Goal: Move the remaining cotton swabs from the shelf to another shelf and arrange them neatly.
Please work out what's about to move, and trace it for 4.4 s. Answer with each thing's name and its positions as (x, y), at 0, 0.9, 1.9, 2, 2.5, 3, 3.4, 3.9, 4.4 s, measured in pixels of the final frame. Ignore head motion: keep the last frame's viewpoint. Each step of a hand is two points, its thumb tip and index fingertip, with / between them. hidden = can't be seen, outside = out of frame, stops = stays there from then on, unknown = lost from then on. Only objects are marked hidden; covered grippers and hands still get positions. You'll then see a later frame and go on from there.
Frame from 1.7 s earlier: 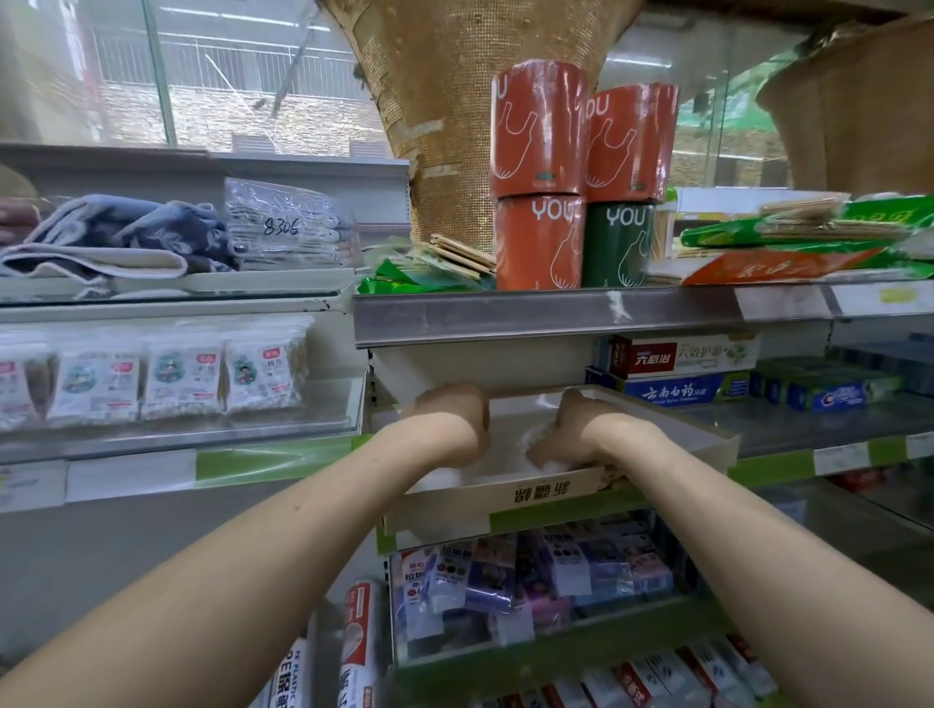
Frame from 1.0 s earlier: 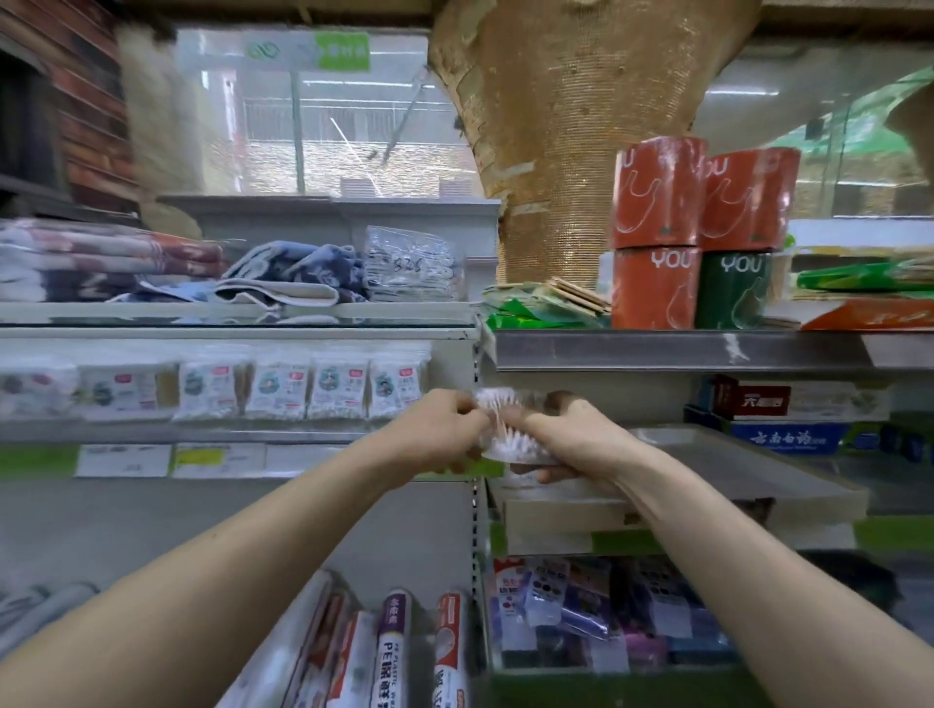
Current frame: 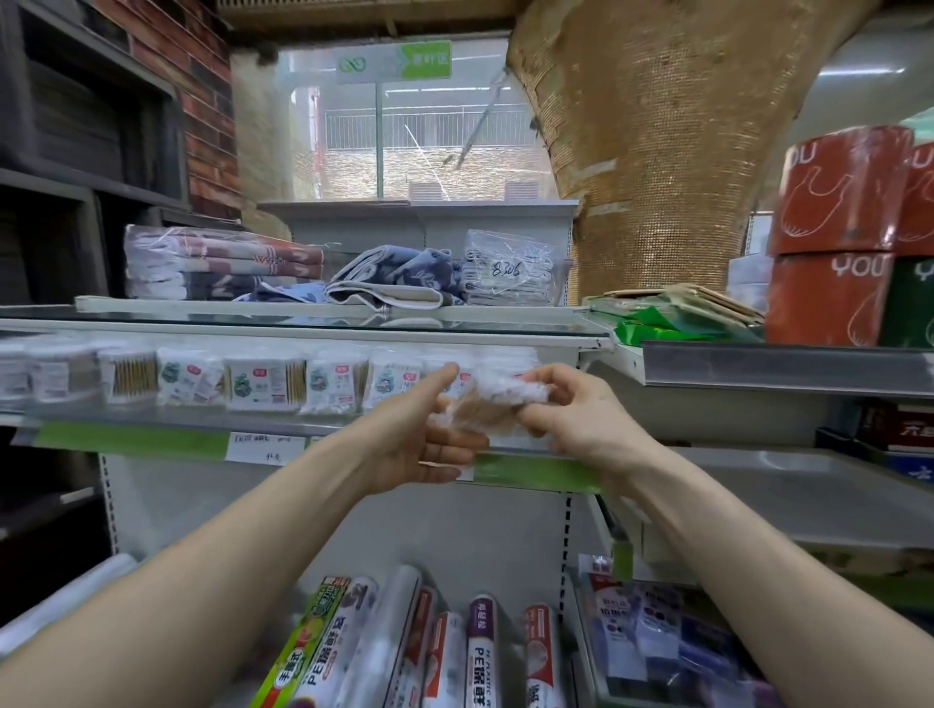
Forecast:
small plastic bag of cotton swabs: (498, 406) (469, 426) (363, 379) (343, 383) (328, 384) (335, 384) (324, 384) stops
left hand: (464, 369)/(471, 415) (453, 401)/(461, 402) (345, 391)/(348, 397) (326, 402)/(331, 404) (295, 403)/(296, 402) (304, 406)/(301, 406) (298, 392)/(288, 391) (384, 388)/(383, 391) (572, 415)/(564, 419)
right hand: (519, 415)/(516, 391) (476, 386)/(470, 395) (372, 394)/(394, 412) (356, 398)/(379, 410) (349, 404)/(362, 392) (357, 404)/(363, 408) (332, 397)/(351, 406) (411, 395)/(424, 409) (585, 423)/(603, 441)

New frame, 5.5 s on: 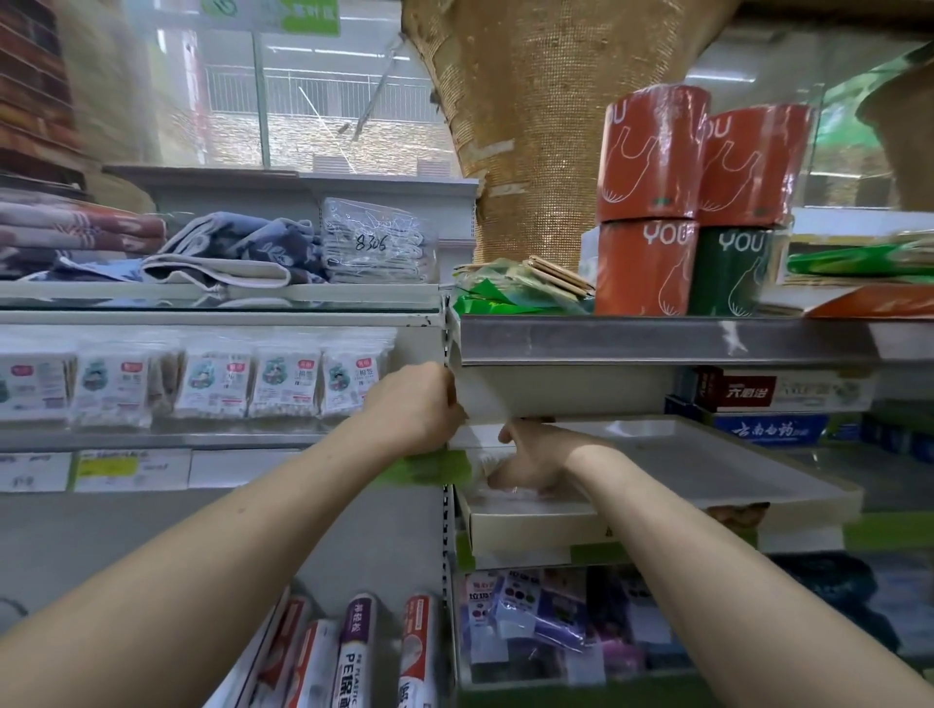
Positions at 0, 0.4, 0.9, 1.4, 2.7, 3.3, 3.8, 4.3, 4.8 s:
small plastic bag of cotton swabs: (496, 470) (518, 468) (500, 426) (368, 446) (146, 465) (151, 397) (210, 384) (209, 386) (192, 382)
left hand: (454, 398)/(442, 412) (444, 399)/(442, 403) (467, 410)/(448, 448) (331, 427)/(315, 423) (127, 484)/(151, 478) (119, 425)/(105, 389) (176, 398)/(177, 392) (184, 400)/(183, 393) (154, 387)/(159, 379)
right hand: (485, 483)/(502, 456) (496, 482)/(527, 457) (518, 403)/(533, 402) (381, 451)/(383, 464) (145, 437)/(172, 430) (182, 428)/(171, 445) (228, 398)/(235, 415) (213, 412)/(222, 420) (211, 398)/(239, 369)

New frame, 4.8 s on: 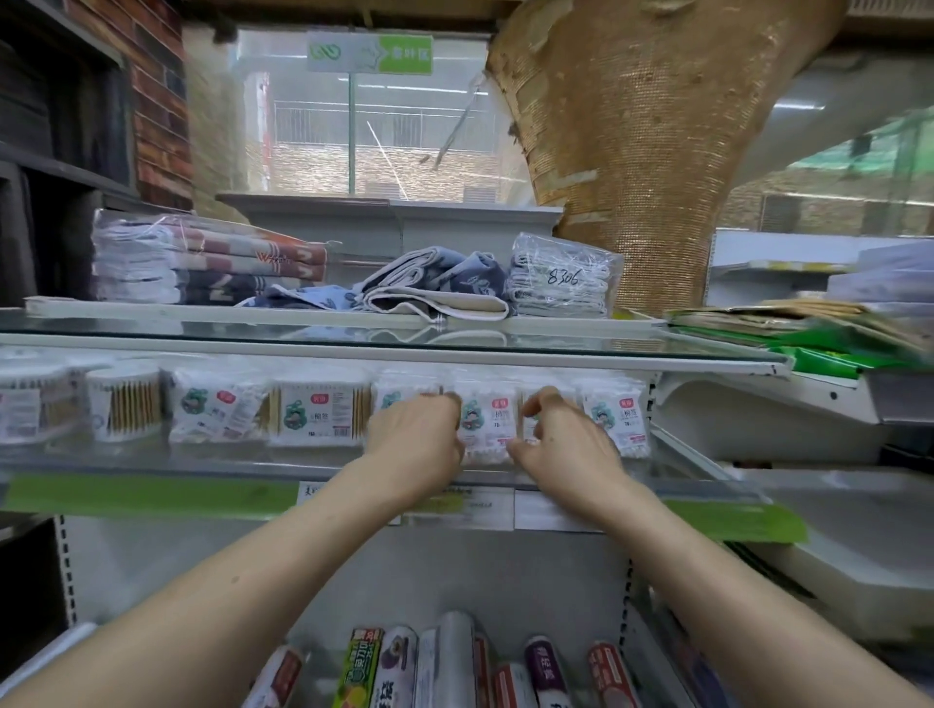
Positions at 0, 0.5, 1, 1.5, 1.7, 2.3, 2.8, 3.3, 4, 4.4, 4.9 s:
small plastic bag of cotton swabs: (487, 420) (487, 420) (487, 420) (487, 420) (487, 420) (487, 420) (487, 420) (483, 421) (476, 422) (467, 411) (470, 407)
left hand: (457, 422)/(454, 414) (535, 419)/(547, 404) (561, 429)/(571, 400) (592, 432)/(596, 400) (595, 425)/(593, 397) (549, 423)/(553, 400) (547, 416)/(551, 413) (484, 417)/(499, 397) (406, 426)/(412, 406) (409, 418)/(430, 397) (399, 428)/(423, 422)
right hand: (510, 435)/(522, 406) (598, 431)/(579, 419) (593, 434)/(591, 418) (624, 354)/(598, 325) (605, 378)/(608, 381) (601, 415)/(604, 405) (590, 436)/(583, 438) (496, 430)/(506, 426) (482, 426)/(499, 405) (456, 436)/(455, 437) (472, 441)/(461, 442)

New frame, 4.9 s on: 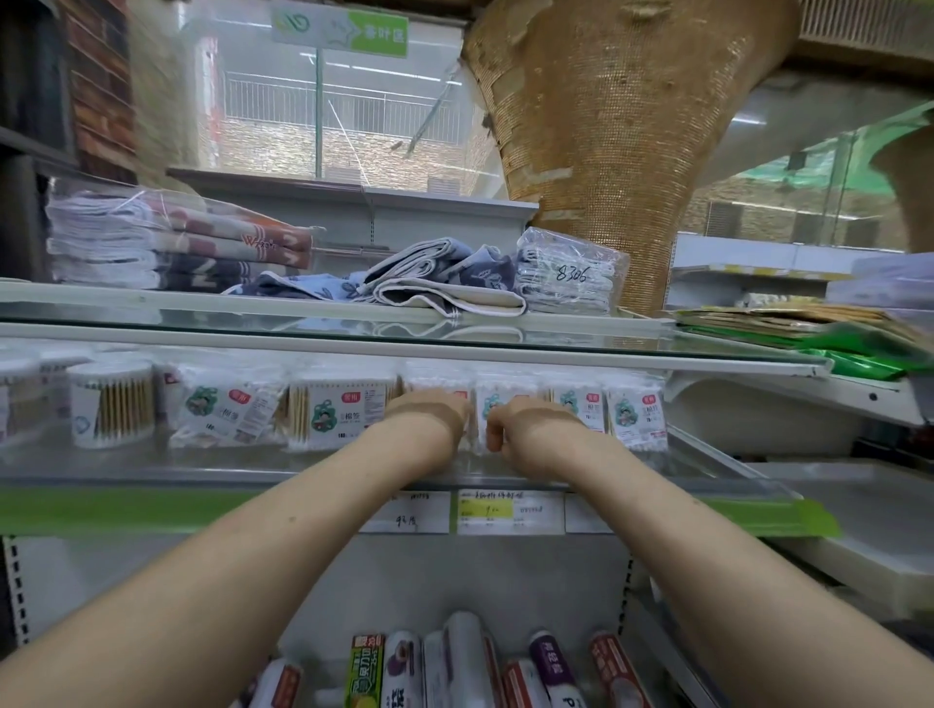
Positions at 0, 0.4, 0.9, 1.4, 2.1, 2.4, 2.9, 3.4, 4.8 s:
left hand: (431, 430)/(451, 422) (447, 442)/(448, 442) (433, 442)/(437, 433) (358, 425)/(352, 423) (305, 407)/(311, 402) (240, 408)/(238, 396) (238, 388)/(242, 367) (264, 389)/(272, 381) (204, 387)/(210, 358)
right hand: (509, 442)/(493, 443) (506, 451)/(496, 452) (495, 447)/(475, 441) (403, 435)/(382, 425) (327, 414)/(321, 406) (290, 400)/(293, 386) (294, 406)/(295, 389) (287, 394)/(295, 374) (290, 386)/(294, 377)

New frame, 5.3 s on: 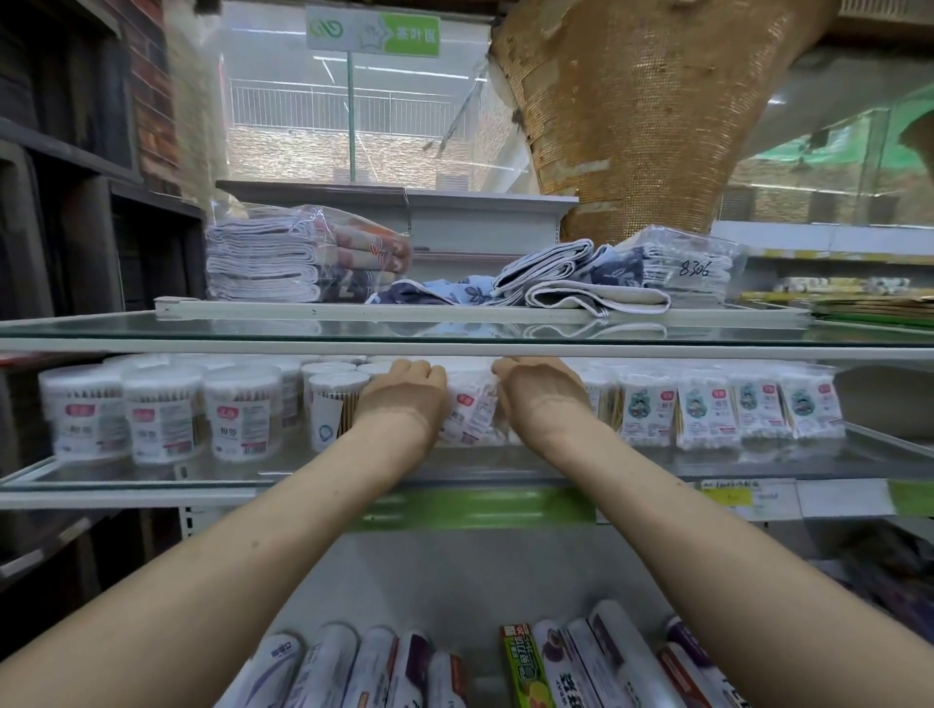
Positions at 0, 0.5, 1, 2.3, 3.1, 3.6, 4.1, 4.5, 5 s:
small round tub of cotton swabs: (337, 410) (337, 410) (337, 410) (337, 408) (343, 415) (311, 408) (308, 396) stops
left hand: (429, 393)/(436, 370) (458, 399)/(478, 354) (480, 423)/(487, 396) (324, 442)/(311, 465) (346, 457)/(333, 447) (336, 460)/(314, 442) (352, 446)/(314, 459) (358, 439)/(333, 439) (230, 441)/(215, 446)
right hand: (513, 394)/(503, 381) (538, 397)/(517, 364) (556, 426)/(532, 409) (336, 406)/(360, 352) (328, 407)/(342, 371) (308, 401)/(308, 371) (390, 416)/(371, 416) (373, 433)/(370, 404) (236, 444)/(233, 453)

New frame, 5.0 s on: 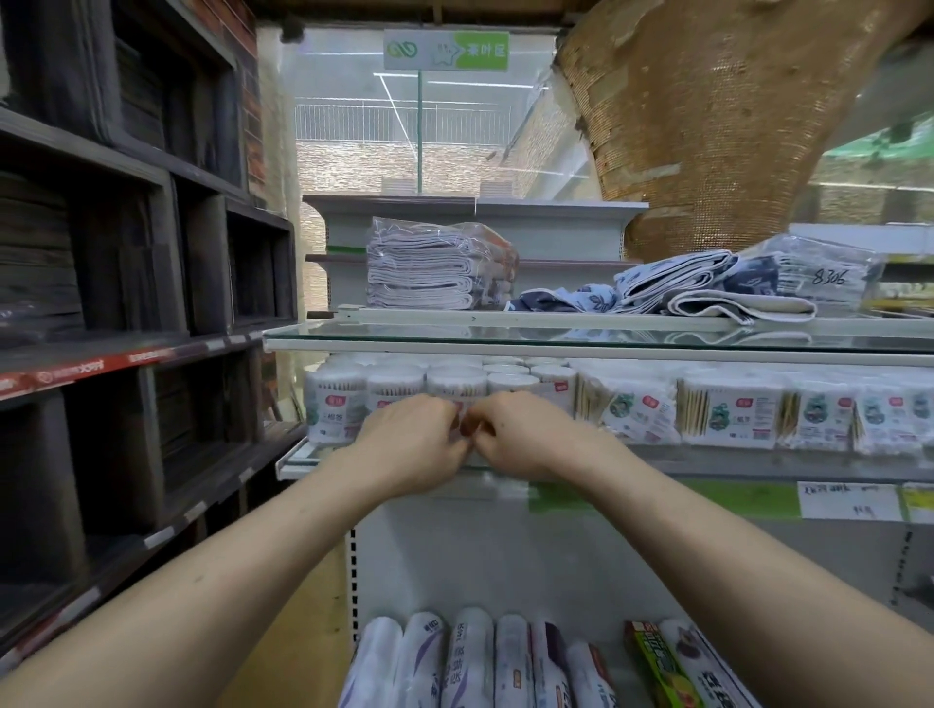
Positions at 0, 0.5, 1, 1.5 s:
left hand: (472, 430)/(451, 435) (428, 423)/(417, 427) (379, 423)/(368, 424) (390, 410)/(375, 417)
right hand: (477, 433)/(465, 441) (450, 427)/(442, 417) (436, 428)/(423, 420) (442, 419)/(443, 418)

